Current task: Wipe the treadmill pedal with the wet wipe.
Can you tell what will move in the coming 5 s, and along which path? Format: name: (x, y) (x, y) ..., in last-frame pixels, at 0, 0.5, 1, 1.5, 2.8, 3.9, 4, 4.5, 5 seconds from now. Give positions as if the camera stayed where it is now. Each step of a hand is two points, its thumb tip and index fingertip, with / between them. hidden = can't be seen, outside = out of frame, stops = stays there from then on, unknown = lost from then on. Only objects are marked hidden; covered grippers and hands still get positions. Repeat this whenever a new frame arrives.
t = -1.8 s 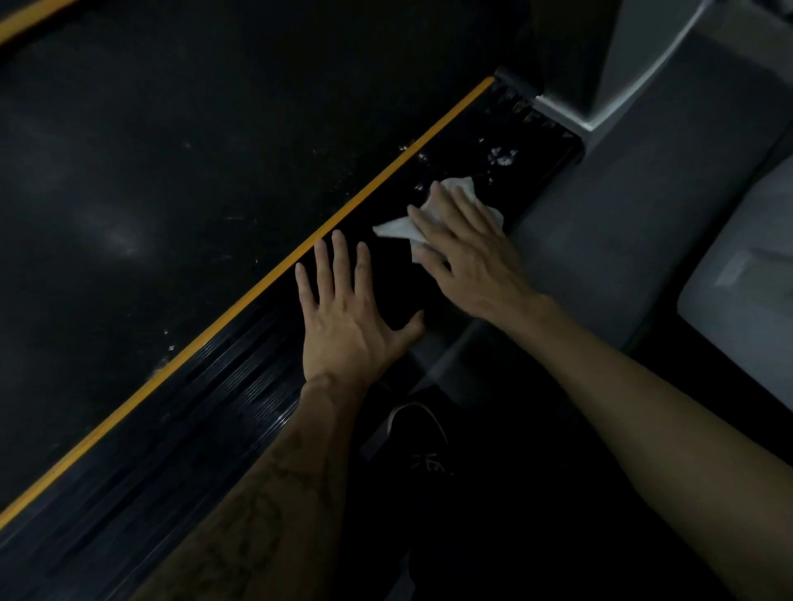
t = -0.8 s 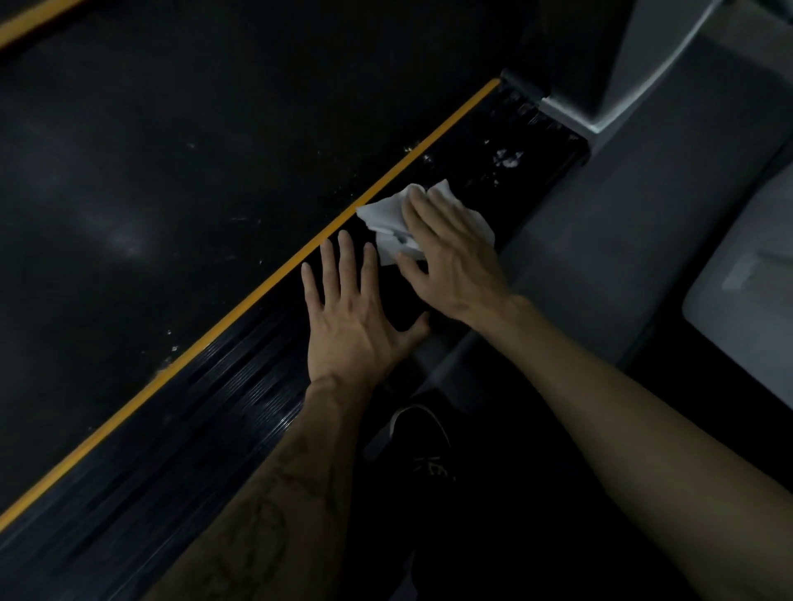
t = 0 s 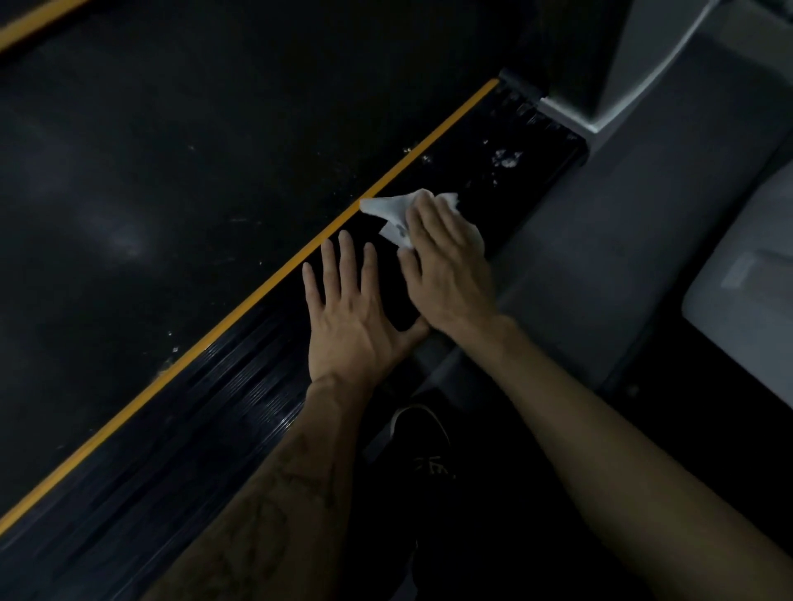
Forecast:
white wet wipe: (411, 218) (431, 197) (438, 187) (402, 211) (411, 161) (405, 174) (387, 204) (426, 172) (415, 206)
left hand: (435, 310)/(362, 243) (432, 309)/(363, 242) (432, 311)/(364, 241) (433, 311)/(366, 242) (430, 307)/(367, 240) (431, 309)/(367, 239) (431, 308)/(367, 241) (431, 307)/(369, 239) (413, 262)/(380, 236)
right hand: (406, 247)/(419, 211) (437, 212)/(444, 181) (432, 211)/(450, 175) (396, 249)/(402, 205) (404, 179)/(411, 148) (407, 197)/(409, 161) (407, 237)/(398, 201) (434, 193)/(437, 167) (429, 238)/(423, 200)

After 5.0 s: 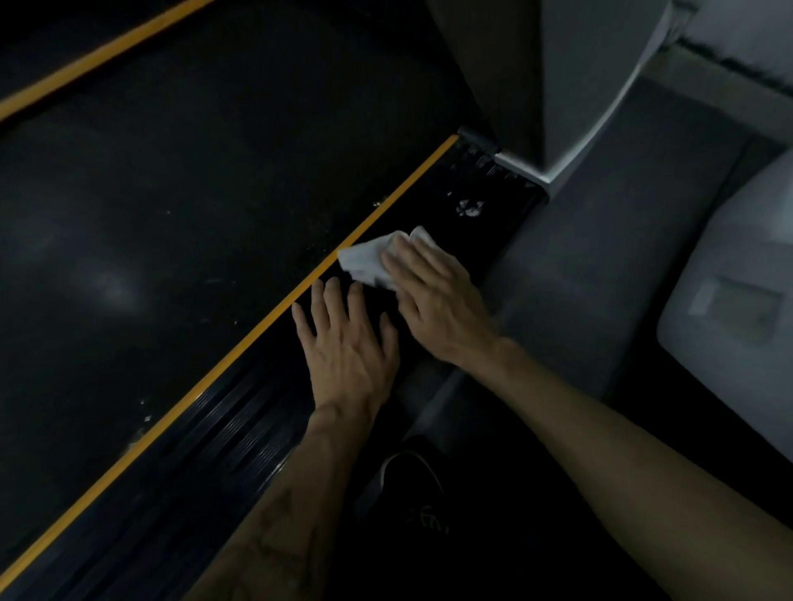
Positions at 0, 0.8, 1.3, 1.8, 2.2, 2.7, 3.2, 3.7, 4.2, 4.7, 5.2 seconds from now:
white wet wipe: (384, 258) (415, 247) (438, 224) (424, 257) (435, 256) (440, 250) (451, 226) (463, 199) (457, 194) (412, 227) (443, 192)
left hand: (385, 314)/(353, 288) (391, 301)/(362, 263) (394, 298)/(364, 262) (394, 296)/(364, 260) stops
right hand: (400, 288)/(392, 252) (426, 270)/(430, 235) (443, 244)/(455, 213) (429, 284)/(438, 249) (438, 287)/(451, 253) (437, 284)/(459, 247) (450, 254)/(470, 221) (452, 222)/(471, 196) (436, 211)/(462, 181) (416, 262)/(415, 225) (444, 220)/(452, 185)

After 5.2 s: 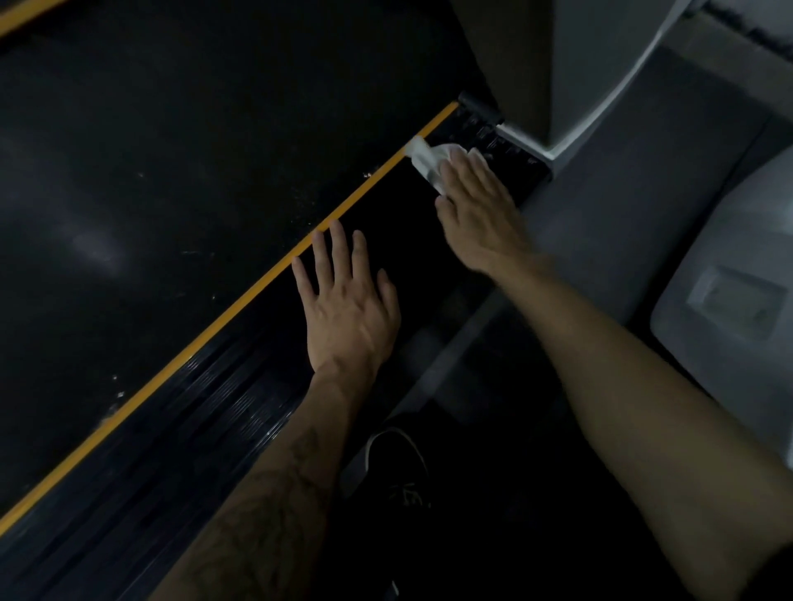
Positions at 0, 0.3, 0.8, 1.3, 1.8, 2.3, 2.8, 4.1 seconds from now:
white wet wipe: (439, 165) (415, 176) (439, 156) (419, 180) (393, 185) (410, 147) (422, 140) (462, 173)
left hand: (381, 271)/(352, 232) (380, 270)/(354, 230) (379, 267)/(357, 228) (384, 266)/(359, 227) (380, 263)/(362, 227) (386, 262)/(366, 221) (384, 255)/(368, 223) (391, 248)/(374, 214)
right hand: (438, 196)/(449, 158) (417, 208)/(427, 168) (429, 185)/(448, 147) (407, 216)/(424, 173) (393, 219)/(399, 174) (404, 174)/(417, 132) (406, 170)/(428, 129) (439, 211)/(474, 167)

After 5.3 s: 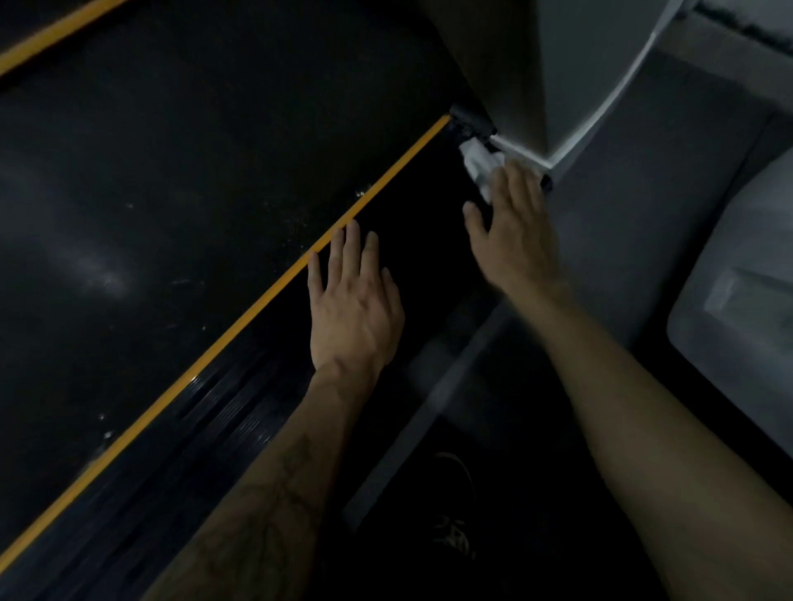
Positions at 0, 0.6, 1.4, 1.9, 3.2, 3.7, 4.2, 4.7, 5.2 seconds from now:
white wet wipe: (491, 169) (489, 186) (473, 161) (453, 169) (441, 139) (426, 158) (437, 136) (440, 139) (444, 143)
right hand: (468, 203)/(501, 169) (468, 223)/(501, 185) (439, 195)/(483, 147) (414, 203)/(461, 151) (401, 168)/(447, 121) (387, 193)/(429, 140) (401, 159)/(437, 114) (407, 167)/(441, 118) (416, 174)/(438, 132)

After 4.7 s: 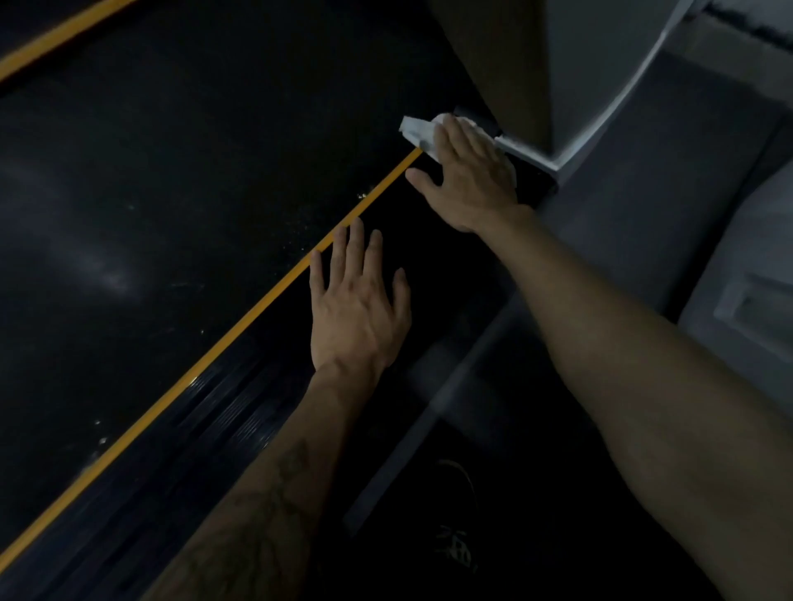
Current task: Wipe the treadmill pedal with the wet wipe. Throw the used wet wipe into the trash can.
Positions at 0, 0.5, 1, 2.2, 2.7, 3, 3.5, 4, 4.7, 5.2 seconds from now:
white wet wipe: (444, 141) (447, 145) (499, 184) (178, 364) outside outside hidden hidden hidden hidden
left hand: (398, 267)/(369, 229) (398, 266)/(370, 228) (397, 265)/(370, 227) (99, 464)/(63, 390) outside outside unknown
right hand: (410, 170)/(445, 120) (419, 176)/(442, 133) (458, 205)/(509, 173) (236, 382)/(198, 355) outside outside unknown

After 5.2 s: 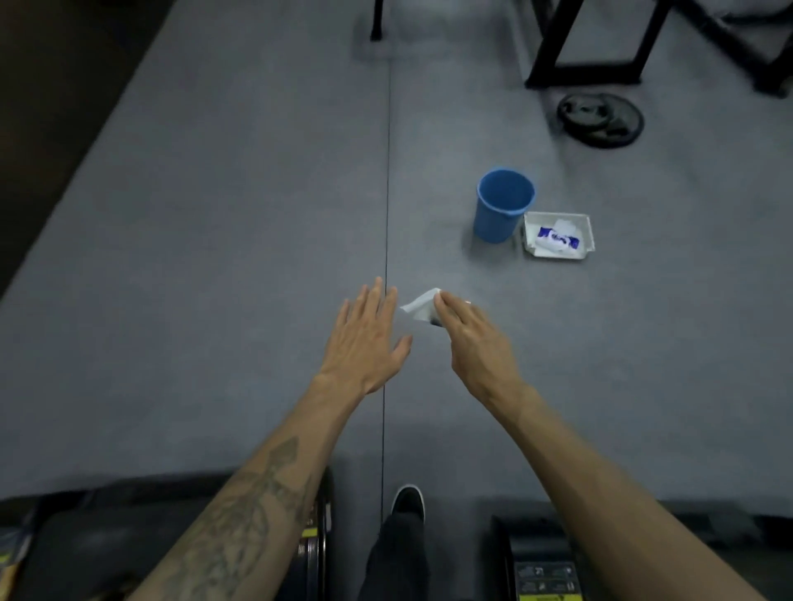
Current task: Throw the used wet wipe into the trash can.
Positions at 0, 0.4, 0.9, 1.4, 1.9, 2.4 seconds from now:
white wet wipe: (426, 307) (481, 142) (534, 42) (555, 14) (538, 83) (499, 180)
left hand: (408, 329)/(387, 281) (448, 159)/(428, 101) (509, 37)/outside (541, 10)/outside (525, 79)/(518, 62) (495, 181)/(491, 167)
right hand: (470, 353)/(448, 305) (525, 192)/(504, 135) (571, 96)/(556, 45) (570, 57)/(568, 10) (550, 105)/(551, 79) (505, 194)/(504, 179)

